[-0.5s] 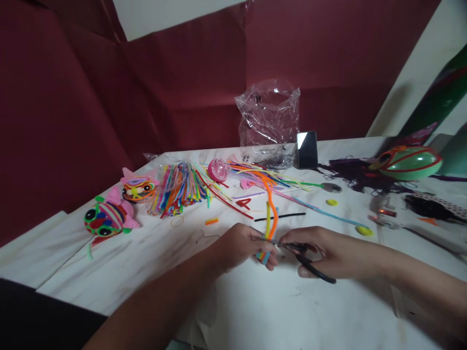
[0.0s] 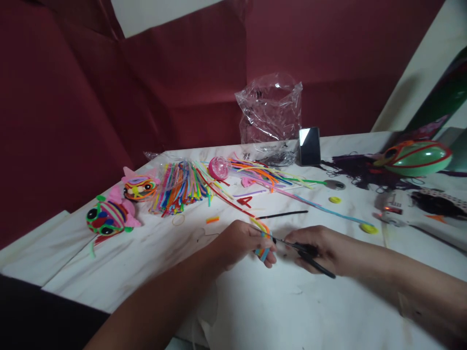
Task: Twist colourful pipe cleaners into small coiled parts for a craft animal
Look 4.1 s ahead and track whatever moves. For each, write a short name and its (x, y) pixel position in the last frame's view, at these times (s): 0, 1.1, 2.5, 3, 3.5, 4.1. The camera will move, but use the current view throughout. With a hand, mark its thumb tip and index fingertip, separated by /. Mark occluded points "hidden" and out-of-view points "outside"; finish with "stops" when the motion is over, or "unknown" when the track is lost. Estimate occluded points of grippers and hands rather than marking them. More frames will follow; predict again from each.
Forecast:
black-handled scissors: (296, 248) (316, 223) (303, 254) (327, 197) (332, 207) (332, 208)
long orange pipe cleaner: (255, 220) (298, 203) (306, 217) stops
yellow pipe cleaner: (261, 226) (255, 214) (262, 228) (306, 200) (306, 200) hidden
short orange pipe cleaner piece: hidden (265, 237) (273, 248) (248, 215) (239, 218) (230, 221)
short light blue pipe cleaner piece: hidden (265, 243) (263, 259) (246, 217) (213, 196) (229, 218)
left hand: (276, 244)/(276, 252) (270, 233)/(274, 245) (279, 251)/(280, 262) (252, 209)/(253, 212) (223, 198)/(217, 207) (209, 213)/(211, 215)
right hand: (299, 262)/(298, 265) (320, 236)/(303, 221) (302, 263)/(294, 262) (328, 206)/(324, 199) (342, 213)/(333, 206) (338, 194)/(334, 191)

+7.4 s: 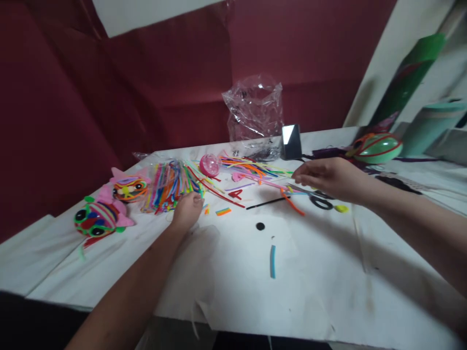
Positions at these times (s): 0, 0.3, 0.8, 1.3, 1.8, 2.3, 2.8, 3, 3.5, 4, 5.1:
long orange pipe cleaner: (292, 205) (292, 205) (292, 205) (292, 205) (292, 205) (286, 182) (282, 184) stops
light blue and white pipe cleaner offcuts: (273, 262) (273, 262) (296, 206) (311, 167) hidden hidden hidden hidden hidden hidden hidden
black pipe cleaner: (267, 202) (267, 202) (267, 202) (267, 202) (267, 202) (273, 188) stops
left hand: (203, 200)/(204, 200) (206, 198)/(206, 197) (206, 199)/(207, 198) (210, 199)/(210, 199) (211, 199)/(211, 201) (207, 199)/(209, 200) (199, 205)/(201, 207) (201, 211)/(204, 211) (203, 209)/(203, 210) (206, 207)/(206, 206) (198, 197)/(201, 200)

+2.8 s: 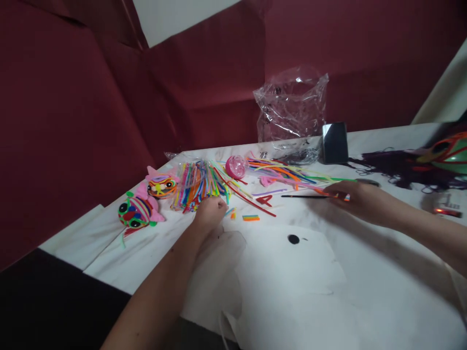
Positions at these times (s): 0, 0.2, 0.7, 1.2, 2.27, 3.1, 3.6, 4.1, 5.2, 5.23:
long orange pipe cleaner: (321, 192) (369, 197) stops
short orange pipe cleaner piece: (252, 220) (252, 220) (252, 220) (252, 220) (252, 220) (252, 220) (252, 220) hidden (291, 217) (290, 216)
short yellow pipe cleaner piece: (251, 218) (251, 218) (251, 218) (251, 218) (251, 218) (251, 218) (251, 218) hidden (282, 219) (282, 219)
left hand: (225, 207)/(227, 209) (227, 213)/(230, 213) (228, 212)/(229, 213) (232, 209)/(232, 208) (225, 199)/(227, 202) (225, 199)/(228, 200) (242, 213)/(243, 218) (253, 203)/(252, 207) (300, 221)/(299, 236) (300, 222)/(298, 236)
right hand: (329, 198)/(324, 195) (327, 202)/(324, 201) (330, 207)/(324, 203) (328, 209)/(323, 206) (326, 210)/(322, 206) (326, 211)/(323, 209) (329, 209)/(323, 208) (302, 207)/(296, 211) (304, 240)/(307, 246) (303, 239)/(308, 246)

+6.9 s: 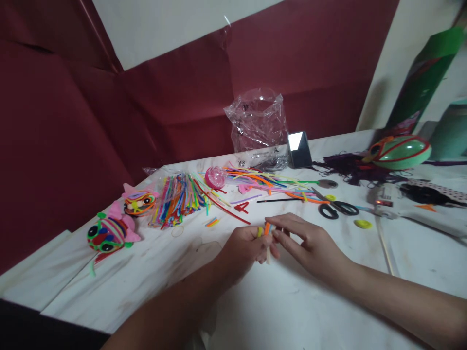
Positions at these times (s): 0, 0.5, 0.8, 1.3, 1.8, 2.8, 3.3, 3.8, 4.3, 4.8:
black-handled scissors: (328, 203) (328, 203) (328, 203) (328, 203) (328, 203) (328, 204) (343, 202) (299, 214) (290, 242) (277, 229)
short orange pipe cleaner piece: (267, 228) (262, 224) (232, 216) hidden hidden hidden hidden hidden hidden hidden
short yellow pipe cleaner piece: (260, 231) (255, 226) (233, 216) hidden hidden hidden hidden hidden hidden hidden
short light blue pipe cleaner piece: (271, 228) (270, 226) (272, 223) (268, 225) (273, 213) (246, 214) (254, 224) (258, 231) (258, 246) (249, 236)
short white pipe cleaner piece: (268, 253) (267, 239) (266, 234) (267, 230) (263, 221) (241, 207) (246, 210) (253, 213) hidden hidden
left hand: (273, 236)/(276, 255) (265, 227)/(270, 243) (232, 219)/(231, 225) (270, 237)/(268, 231) (269, 236)/(269, 232) (247, 211)/(242, 221) (254, 216)/(252, 226) (260, 224)/(259, 231) (265, 235)/(267, 243) (257, 225)/(253, 230)
right hand: (275, 232)/(264, 223) (276, 221)/(276, 229) (277, 212)/(283, 224) (276, 219)/(277, 227) (282, 211)/(285, 223) (328, 201)/(330, 199) (348, 206)/(337, 198) (304, 227)/(291, 214) (300, 264)/(275, 248) (277, 245)/(275, 245)

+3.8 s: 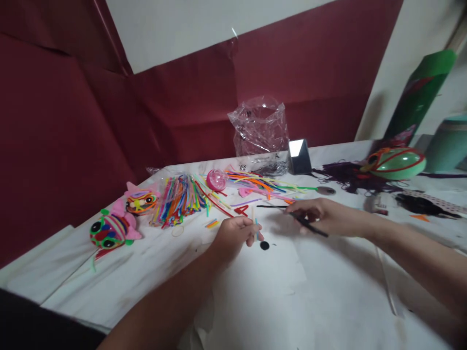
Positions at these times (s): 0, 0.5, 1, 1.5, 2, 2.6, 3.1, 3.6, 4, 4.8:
black-handled scissors: (298, 219) (289, 244) (276, 231) (308, 218) (318, 216) (322, 218) stops
short light blue pipe cleaner piece: (258, 233) (257, 247) (249, 237) (248, 223) (253, 225) (262, 229) (270, 234) (269, 235) (279, 221) (280, 223)
short white pipe cleaner piece: (253, 216) hidden hidden hidden hidden hidden (268, 237) (267, 239) hidden hidden
left hand: (260, 226)/(258, 233) (265, 237)/(266, 244) (257, 227)/(254, 232) (253, 218)/(252, 224) (257, 221)/(256, 227) (269, 244)/(269, 253) (266, 237)/(265, 245) (263, 234)/(260, 241) (219, 207)/(219, 213) (232, 222)/(234, 227)
right hand: (302, 231)/(290, 218) (297, 265)/(274, 250) (276, 247)/(274, 247) (325, 222)/(312, 222) (338, 223)/(319, 215) (275, 242)/(277, 247) (273, 231)/(278, 239) (273, 234)/(280, 242) (287, 219)/(289, 226) (295, 210)/(293, 212)

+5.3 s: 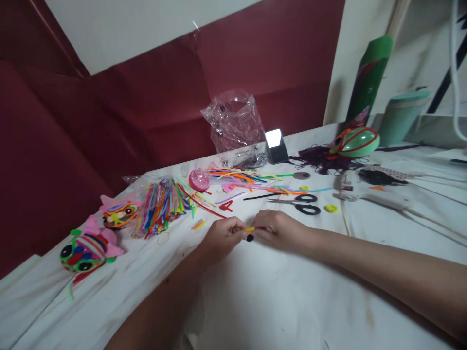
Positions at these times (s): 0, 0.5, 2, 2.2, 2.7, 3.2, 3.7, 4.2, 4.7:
short orange pipe cleaner piece: (250, 230) (256, 211) (251, 222) (252, 225) (253, 233) (250, 227) (247, 225) (246, 223) (246, 221)
short yellow pipe cleaner piece: (249, 228) (233, 227) hidden hidden hidden hidden hidden hidden hidden
left hand: (246, 234)/(246, 235) (227, 227)/(231, 231) (250, 236)/(251, 244) (249, 236)/(250, 243) (247, 229)/(246, 238) (247, 228)/(248, 234) (248, 229)/(244, 230) (240, 220)/(238, 227) (237, 214)/(239, 224)
right hand: (254, 232)/(249, 236) (261, 216)/(264, 222) (250, 224)/(253, 229) (253, 227)/(253, 232) (257, 234)/(251, 234) (255, 227)/(254, 234) (253, 226)/(252, 233) (253, 226)/(252, 230) (250, 224)/(256, 231)

